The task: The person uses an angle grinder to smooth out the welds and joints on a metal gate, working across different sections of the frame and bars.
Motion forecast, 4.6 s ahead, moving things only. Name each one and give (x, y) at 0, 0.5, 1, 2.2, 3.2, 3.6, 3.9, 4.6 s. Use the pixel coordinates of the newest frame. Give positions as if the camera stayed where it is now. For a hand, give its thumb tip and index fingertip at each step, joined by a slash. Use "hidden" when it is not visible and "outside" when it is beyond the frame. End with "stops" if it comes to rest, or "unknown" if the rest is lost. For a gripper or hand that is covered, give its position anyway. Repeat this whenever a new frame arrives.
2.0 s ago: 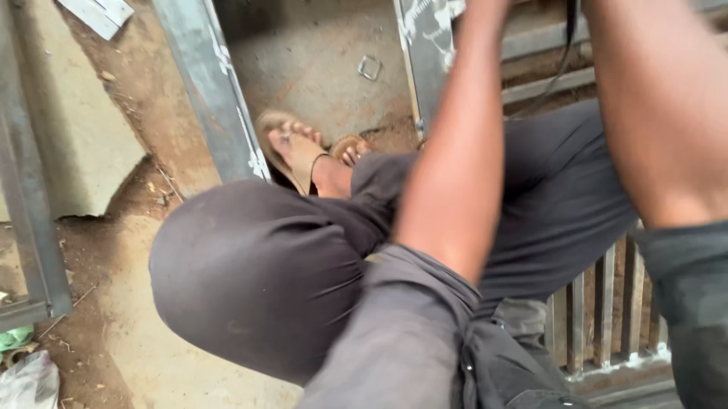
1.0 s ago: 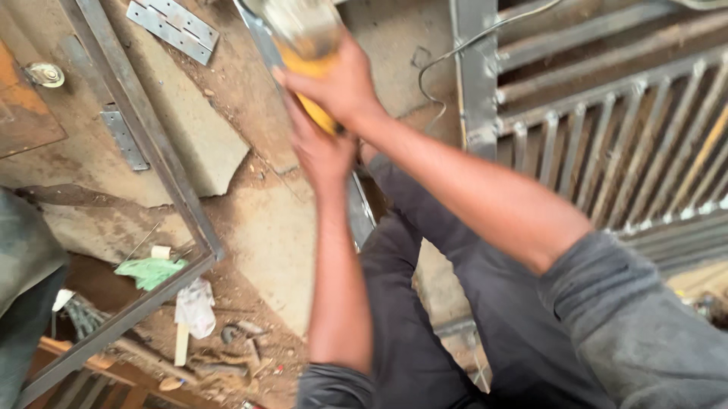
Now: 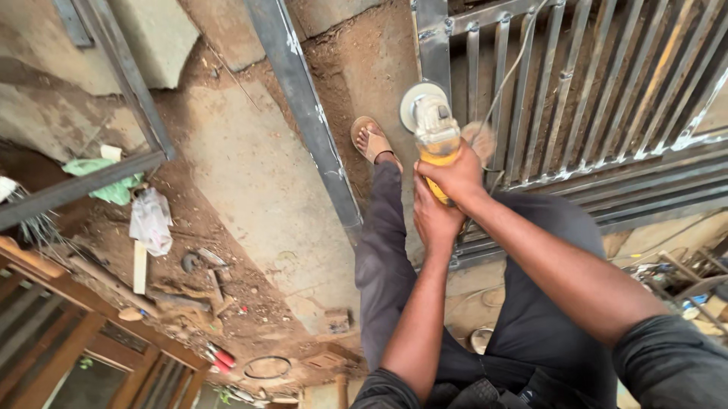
yellow angle grinder: (438, 145) (394, 161) (360, 211) (350, 242) (356, 232) (352, 241) (353, 236) (354, 228)
left hand: (462, 191)/(413, 164) (435, 202)/(385, 186) (413, 239)/(360, 232) (402, 263)/(353, 239) (411, 250)/(366, 227) (400, 267)/(351, 249) (401, 260)/(359, 233) (407, 250)/(371, 221)
right hand: (417, 164)/(431, 145) (378, 195)/(394, 162) (355, 239)/(358, 200) (345, 260)/(345, 229) (352, 251)/(347, 222) (352, 246)/(347, 221) stops

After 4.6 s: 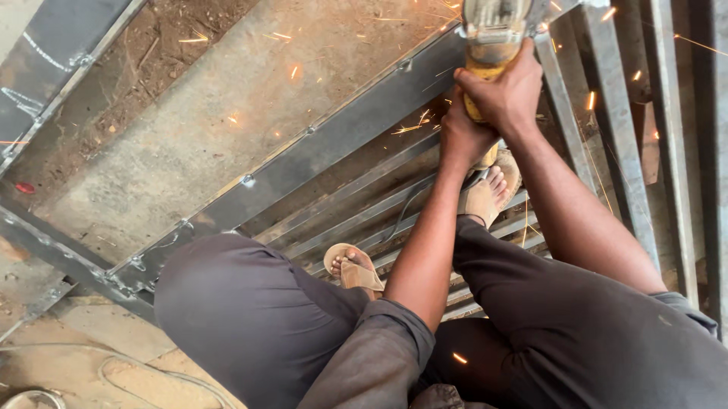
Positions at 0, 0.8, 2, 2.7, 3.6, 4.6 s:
yellow angle grinder: (491, 62) (500, 63) (487, 84) (492, 75) (489, 76) (508, 81)
left hand: (510, 118)/(470, 80) (515, 120)/(474, 76) (511, 131)/(461, 85) (509, 127)/(466, 81) (513, 126)/(463, 82) (515, 139)/(477, 90)
right hand: (463, 70)/(510, 45) (470, 76)/(516, 50) (464, 89)/(507, 62) (464, 81)/(512, 57) (467, 79)/(509, 49) (476, 90)/(516, 59)

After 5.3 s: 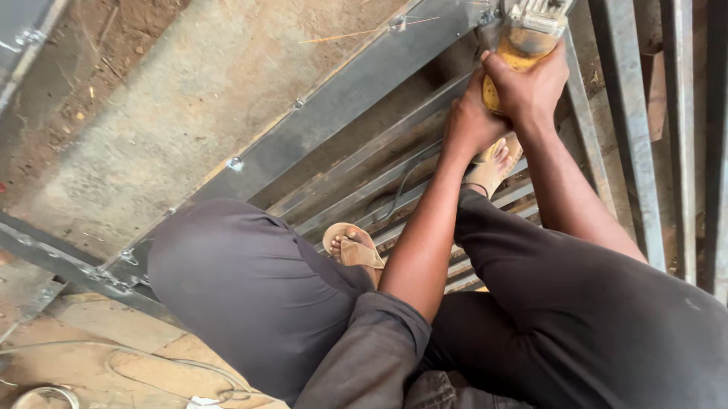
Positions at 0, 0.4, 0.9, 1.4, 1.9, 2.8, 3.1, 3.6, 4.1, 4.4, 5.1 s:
yellow angle grinder: (522, 55) (511, 56) (514, 63) (512, 96) (500, 104) (510, 93) (505, 89) (509, 94) (512, 102) (513, 98) (549, 76)
left hand: (518, 118)/(487, 62) (514, 116)/(480, 61) (526, 119)/(484, 64) (527, 152)/(477, 97) (515, 166)/(475, 133) (524, 155)/(492, 122) (519, 152)/(489, 117) (519, 159)/(485, 135) (515, 167)/(483, 138) (517, 162)/(487, 125) (542, 145)/(512, 112)
right hand: (486, 56)/(531, 36) (477, 60)/(526, 42) (486, 65)/(533, 44) (481, 103)/(520, 79) (467, 113)/(494, 94) (486, 92)/(495, 81) (481, 90)/(489, 77) (488, 95)/(495, 84) (486, 99)/(492, 89) (487, 95)/(491, 85) (524, 73)/(532, 66)

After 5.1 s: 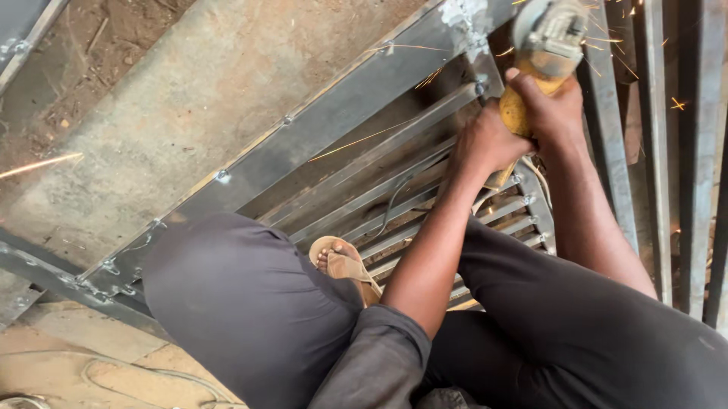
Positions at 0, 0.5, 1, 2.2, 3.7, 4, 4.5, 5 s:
yellow angle grinder: (538, 80) (539, 71) (533, 76) (543, 60) (544, 28) (540, 19) (536, 26) (475, 104)
left hand: (534, 147)/(503, 115) (530, 140)/(500, 111) (530, 136)/(508, 111) (538, 125)/(505, 94) (557, 99)/(529, 67) (557, 89)/(525, 61) (551, 95)/(528, 70) (504, 156)/(474, 130)
right hand: (513, 77)/(521, 70) (511, 73)/(519, 68) (513, 62)/(520, 56) (531, 58)/(532, 51) (519, 19)/(534, 12) (520, 21)/(551, 6) (503, 33)/(533, 22) (445, 115)/(477, 91)

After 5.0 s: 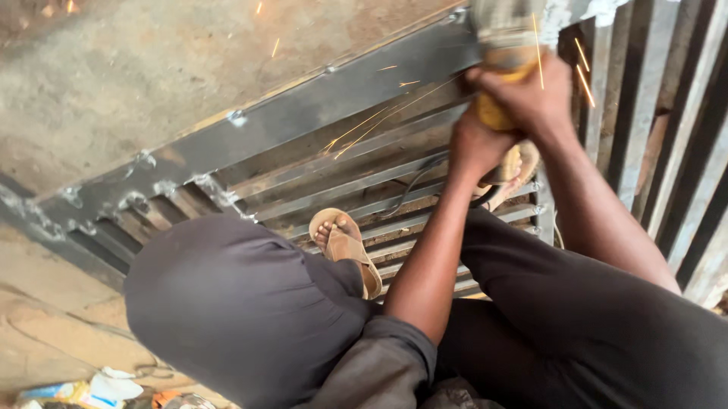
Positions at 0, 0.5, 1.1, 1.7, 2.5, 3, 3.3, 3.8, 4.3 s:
yellow angle grinder: (507, 70) (499, 81) (504, 80) (429, 106) (416, 117) (434, 116) (430, 141) (453, 126) (453, 125)
left hand: (529, 132)/(498, 101) (526, 137)/(502, 103) (525, 133)/(488, 107) (471, 145)/(435, 122) (462, 144)/(432, 128) (480, 152)/(444, 135) (481, 157)/(438, 148) (500, 142)/(476, 149) (495, 140)/(481, 137)
right hand: (477, 77)/(511, 56) (472, 89)/(520, 71) (474, 80)/(510, 54) (404, 127)/(439, 91) (392, 140)/(422, 95) (404, 138)/(433, 95) (417, 162)/(434, 122) (439, 148)/(446, 129) (442, 138)/(450, 125)

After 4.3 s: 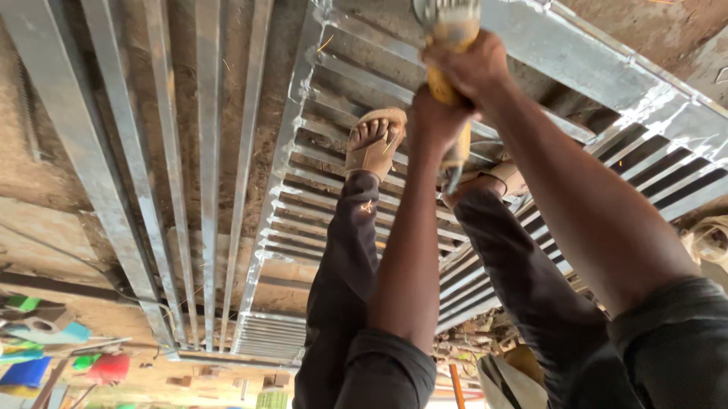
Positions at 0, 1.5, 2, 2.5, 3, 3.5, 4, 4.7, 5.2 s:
yellow angle grinder: (452, 48) (471, 29) (517, 22) (543, 33) outside hidden outside (330, 182) (330, 162)
left hand: (486, 108)/(458, 93) (520, 66)/(445, 58) (553, 62)/(497, 55) (612, 65)/(533, 71) outside/(669, 39) unknown
right hand: (429, 51)/(443, 45) (452, 50)/(475, 14) (504, 40)/(536, 12) (512, 66)/(535, 31) (635, 21)/outside unknown

